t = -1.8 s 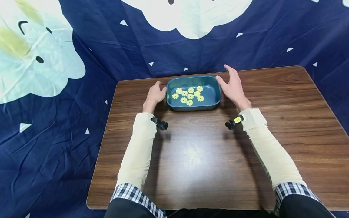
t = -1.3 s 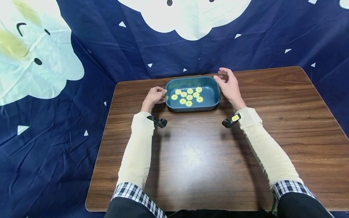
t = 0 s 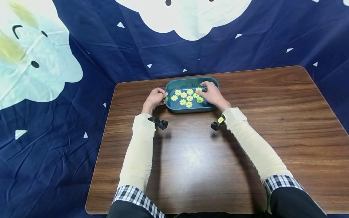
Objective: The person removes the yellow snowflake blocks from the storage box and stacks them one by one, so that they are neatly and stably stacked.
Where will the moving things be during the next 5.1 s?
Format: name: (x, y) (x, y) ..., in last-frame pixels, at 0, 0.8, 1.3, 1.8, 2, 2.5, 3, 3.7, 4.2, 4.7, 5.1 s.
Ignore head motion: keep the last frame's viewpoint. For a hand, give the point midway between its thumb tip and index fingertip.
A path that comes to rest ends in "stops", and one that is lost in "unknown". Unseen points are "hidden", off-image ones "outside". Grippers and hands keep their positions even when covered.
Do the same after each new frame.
yellow snowflake block: (200, 100) (200, 100) (199, 100) (197, 98) (196, 95) (198, 90) (205, 84) (219, 81) (226, 86) (229, 90) (231, 91)
right hand: (194, 88) (194, 97) (196, 101) (194, 96) (193, 93) (196, 87) (203, 82) (218, 79) (225, 84) (229, 88) (230, 90)

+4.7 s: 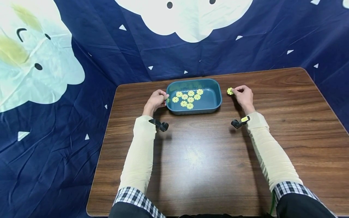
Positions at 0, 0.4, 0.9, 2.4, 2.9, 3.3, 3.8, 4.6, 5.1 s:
right hand: (230, 89) (231, 91) (233, 93) (216, 79) (205, 80) (198, 85) (195, 90) (192, 96) (194, 97)

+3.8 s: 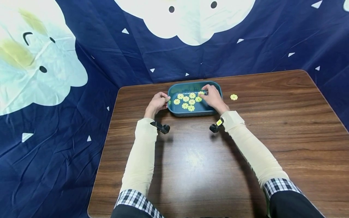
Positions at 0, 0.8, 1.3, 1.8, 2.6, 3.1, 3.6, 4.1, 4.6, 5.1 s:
yellow snowflake block: (198, 99) (198, 99) (199, 100) (197, 99) (200, 91) (207, 88) (213, 87) (218, 86) (222, 87) (226, 89)
right hand: (196, 92) (194, 98) (195, 99) (195, 96) (198, 89) (205, 86) (212, 84) (218, 84) (221, 85) (226, 87)

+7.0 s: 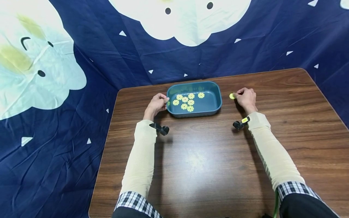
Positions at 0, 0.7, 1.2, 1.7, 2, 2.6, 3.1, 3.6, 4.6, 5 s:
right hand: (232, 94) (230, 96) (230, 91) (222, 82) (217, 81) (206, 82) (198, 85) (195, 90) (197, 98) (198, 98)

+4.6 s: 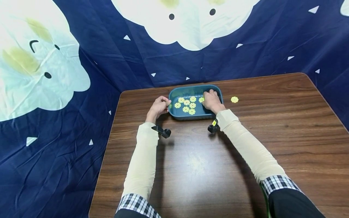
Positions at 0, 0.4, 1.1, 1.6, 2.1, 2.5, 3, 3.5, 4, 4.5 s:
yellow snowflake block: (202, 100) (201, 101) (199, 97) (199, 93) (203, 91) (209, 88) (215, 87) (221, 87) (226, 88) (231, 91)
right hand: (199, 101) (199, 101) (198, 96) (199, 92) (202, 89) (208, 87) (215, 86) (222, 86) (227, 88) (231, 91)

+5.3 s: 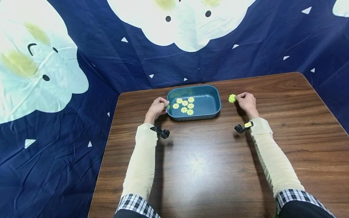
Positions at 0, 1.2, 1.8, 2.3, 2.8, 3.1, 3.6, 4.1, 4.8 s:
right hand: (233, 97) (235, 98) (235, 97) (234, 92) (230, 89) (224, 88) (213, 88) (203, 91) (193, 99)

